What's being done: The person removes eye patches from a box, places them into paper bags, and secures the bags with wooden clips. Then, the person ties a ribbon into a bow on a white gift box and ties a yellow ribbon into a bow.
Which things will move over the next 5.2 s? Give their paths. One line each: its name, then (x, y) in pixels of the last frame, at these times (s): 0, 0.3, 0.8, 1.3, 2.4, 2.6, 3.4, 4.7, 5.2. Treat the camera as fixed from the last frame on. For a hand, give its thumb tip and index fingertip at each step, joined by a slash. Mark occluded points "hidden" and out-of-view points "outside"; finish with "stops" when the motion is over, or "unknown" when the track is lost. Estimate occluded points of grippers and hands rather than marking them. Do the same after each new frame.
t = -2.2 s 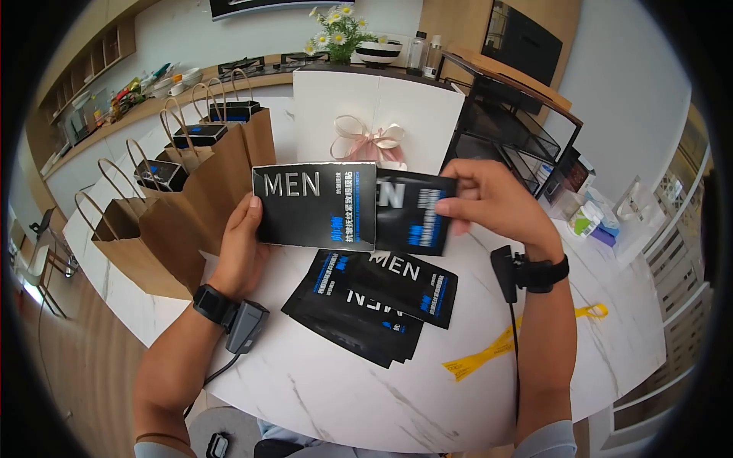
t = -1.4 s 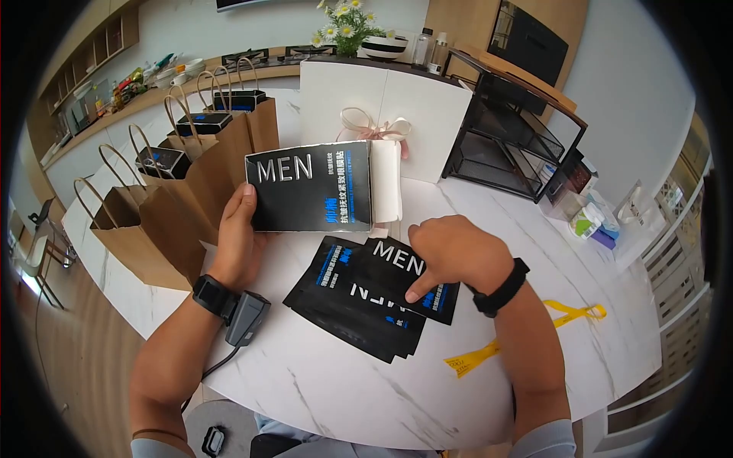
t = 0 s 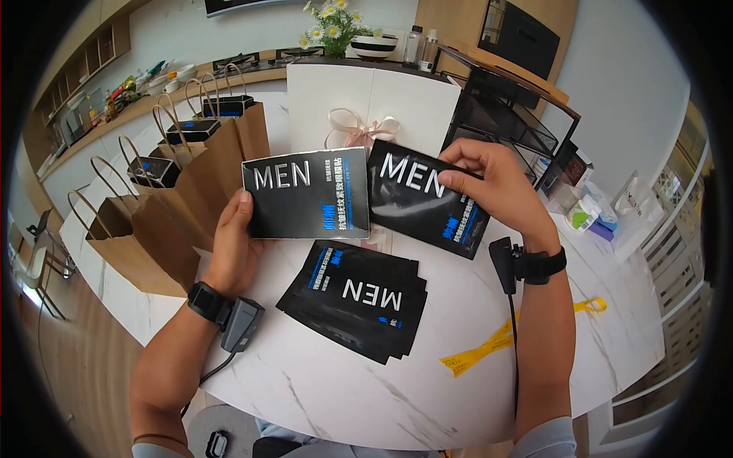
black MEN eye patch box: (306, 195) (303, 192) (309, 197) (317, 204) (292, 187) (292, 187) (292, 182) (304, 194) (287, 181)
black MEN eye patch sachet: (427, 199) (422, 204) (427, 211) (413, 213) hidden hidden hidden hidden hidden
black MEN eye patch sachet: (361, 284) (361, 284) (361, 284) (361, 284) (359, 283) (361, 281) (425, 152) (371, 190) (348, 168)
left hand: (245, 189)/(272, 188) (243, 189)/(269, 185) (247, 190)/(272, 185) (253, 191)/(279, 186) (230, 188)/(256, 182) (232, 188)/(256, 182) (232, 189)/(258, 183) (242, 189)/(269, 183) (229, 189)/(255, 183)
right hand: (440, 178)/(440, 173) (434, 182)/(434, 172) (435, 190)/(432, 180) (431, 189)/(434, 179) (385, 301)/(390, 252) (388, 291)/(389, 249) (472, 135)/(463, 127) (388, 195)/(404, 203) (393, 208)/(412, 212)

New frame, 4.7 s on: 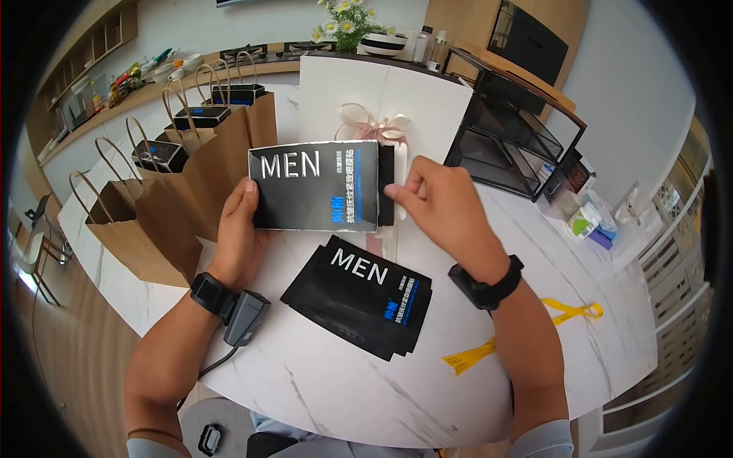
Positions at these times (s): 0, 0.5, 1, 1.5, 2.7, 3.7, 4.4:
black MEN eye patch box: (314, 187) (296, 172) (314, 191) (294, 170) (298, 175) (317, 197) (298, 176)
black MEN eye patch sachet: (386, 185) (361, 163) hidden hidden hidden hidden hidden
black MEN eye patch sachet: (371, 286) (371, 286) (371, 286) (366, 284) (425, 186) hidden hidden
black MEN eye patch sachet: hidden hidden hidden hidden (370, 290) (370, 290) (382, 268)
left hand: (251, 178)/(278, 174) (237, 178)/(264, 173) (250, 176)/(283, 178) (232, 175)/(260, 173) (235, 175)/(262, 173) (252, 177)/(281, 173) (236, 177)/(263, 175)
right hand: (399, 192)/(414, 201) (405, 205)/(423, 210) (380, 197)/(386, 198) (379, 321)/(390, 264) (449, 177)/(445, 171) (384, 200)/(389, 205) (408, 264)/(411, 235)

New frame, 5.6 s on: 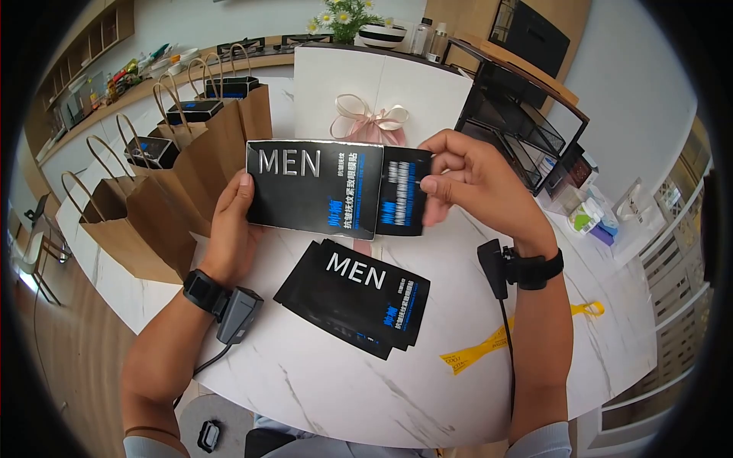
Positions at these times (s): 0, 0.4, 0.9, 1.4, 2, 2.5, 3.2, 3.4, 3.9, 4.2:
black MEN eye patch box: (314, 188) (314, 189) (299, 173) (293, 167) (308, 180) (320, 192) (301, 176) (299, 174) (303, 179) (320, 193)
black MEN eye patch sachet: (369, 290) (369, 290) (365, 289) (456, 183) (414, 205) hidden hidden hidden hidden hidden
black MEN eye patch sachet: hidden hidden hidden (360, 295) (360, 295) (360, 295) (366, 281) (425, 243) (424, 200) (402, 217)
left hand: (246, 172)/(272, 165) (245, 171)/(274, 165) (232, 170)/(259, 167) (226, 171)/(255, 165) (236, 170)/(262, 162) (249, 172)/(276, 166) (235, 171)/(261, 165) (231, 172)/(258, 167) (236, 170)/(265, 165) (251, 174)/(278, 167)
right hand: (421, 182)/(419, 177) (382, 196)/(381, 197) (385, 315)/(398, 262) (484, 187)/(488, 168) (445, 195)/(448, 189) (384, 198)/(382, 195) (397, 294)/(405, 262) (463, 249)/(462, 230) (449, 204)/(454, 188) (408, 210)/(421, 185)

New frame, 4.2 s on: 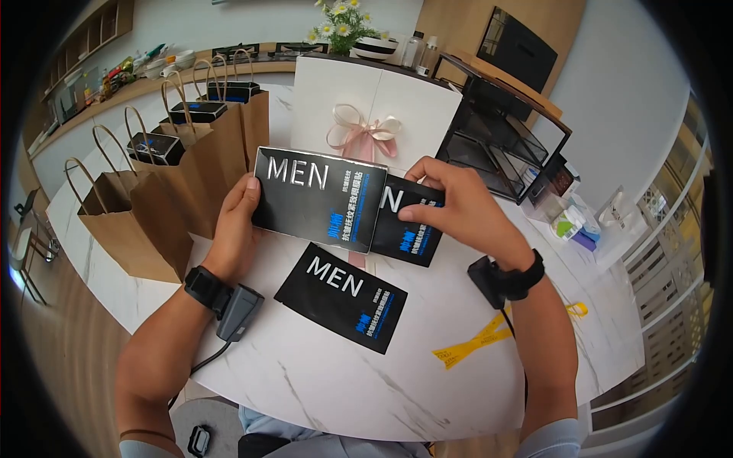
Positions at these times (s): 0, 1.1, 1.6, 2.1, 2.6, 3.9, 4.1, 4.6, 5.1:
black MEN eye patch box: (318, 197) (300, 180) (302, 180) (315, 192) (314, 190) (314, 184) (310, 187) (319, 184) (331, 185)
black MEN eye patch sachet: (341, 298) (345, 298) (446, 189) (402, 220) (360, 202) hidden hidden hidden hidden
left hand: (254, 176)/(278, 171) (235, 171)/(259, 168) (236, 171)/(260, 167) (247, 175)/(269, 168) (245, 173)/(269, 169) (261, 185)/(291, 188) (260, 185)/(290, 187) (267, 192)/(294, 193) (276, 198)/(303, 199)
right hand: (403, 213)/(414, 191) (373, 316)/(389, 283) (474, 203)/(476, 187) (426, 217)/(431, 202) (399, 193)/(398, 185) (333, 237)/(358, 118) (316, 234)/(336, 119) (338, 211)/(355, 121) (377, 164)/(371, 120)

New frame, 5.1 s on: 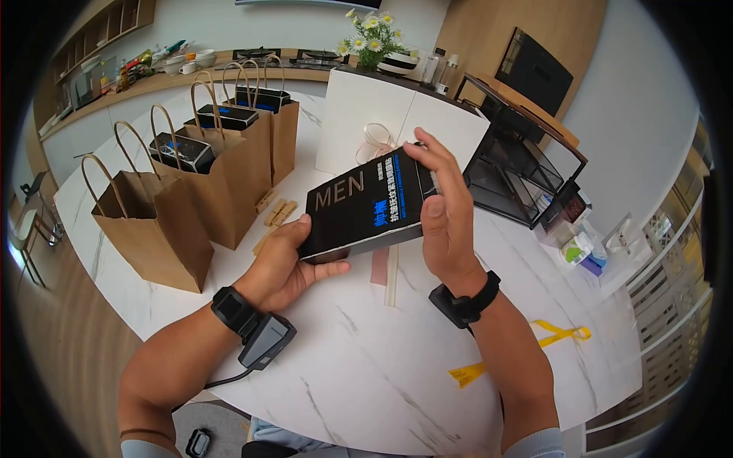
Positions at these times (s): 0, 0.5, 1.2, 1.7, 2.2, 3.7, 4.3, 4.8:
black MEN eye patch box: (364, 206) (350, 184) (251, 30) (125, 117) (144, 181) (151, 185) stops
wooden clip: hidden hidden (266, 242) (266, 242) hidden (316, 158) (256, 105) (205, 101)
left hand: (306, 214)/(332, 216) (313, 209)/(318, 188) (330, 222)/(345, 215) (343, 230)/(363, 230) (326, 249)/(343, 252) (307, 312)/(353, 332) (127, 168)/(148, 105) (126, 150)/(127, 137)
right hand: (424, 196)/(413, 148) (403, 172)/(414, 122) outside (128, 64)/(160, 19) (148, 185)/(154, 153) (302, 148)/(292, 146) (254, 63)/(247, 80) (201, 56)/(195, 74)

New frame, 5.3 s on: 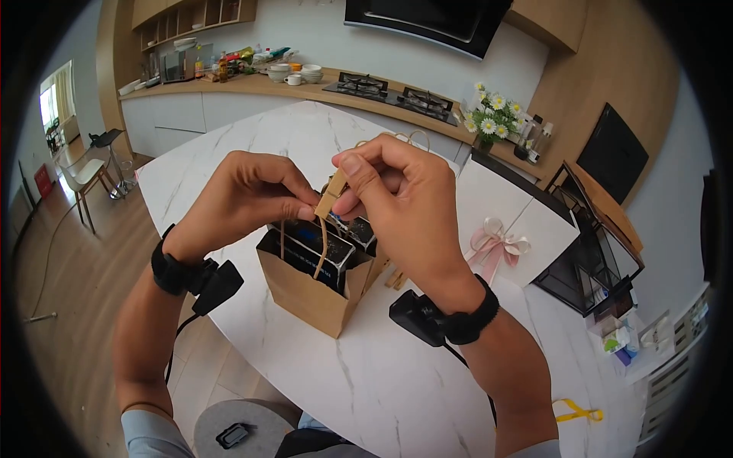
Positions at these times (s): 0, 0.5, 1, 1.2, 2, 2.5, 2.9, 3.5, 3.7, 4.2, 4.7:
wooden clip: (394, 276) (394, 276) (394, 276) (394, 276) (394, 276) (394, 276) (394, 276) (401, 266) (403, 262) (410, 251) (400, 200)
left hand: (310, 215)/(309, 205) (310, 217)/(309, 208) (303, 216)/(309, 206) (305, 213)/(312, 202) (309, 212)/(305, 205) (308, 207)/(309, 203) (306, 198)/(311, 192) (329, 176)/(341, 158) (350, 178)/(359, 164) (354, 192)/(372, 159) (348, 189)/(344, 175)
right hand: (342, 157)/(337, 168) (333, 162)/(336, 172) (330, 177)/(331, 185) (329, 169)/(332, 176) (322, 174)/(337, 175) (328, 173)/(339, 176) (333, 175)/(344, 175) (406, 277)/(399, 276) (403, 282)/(396, 280) (416, 254)/(415, 250) (413, 195)/(407, 197)

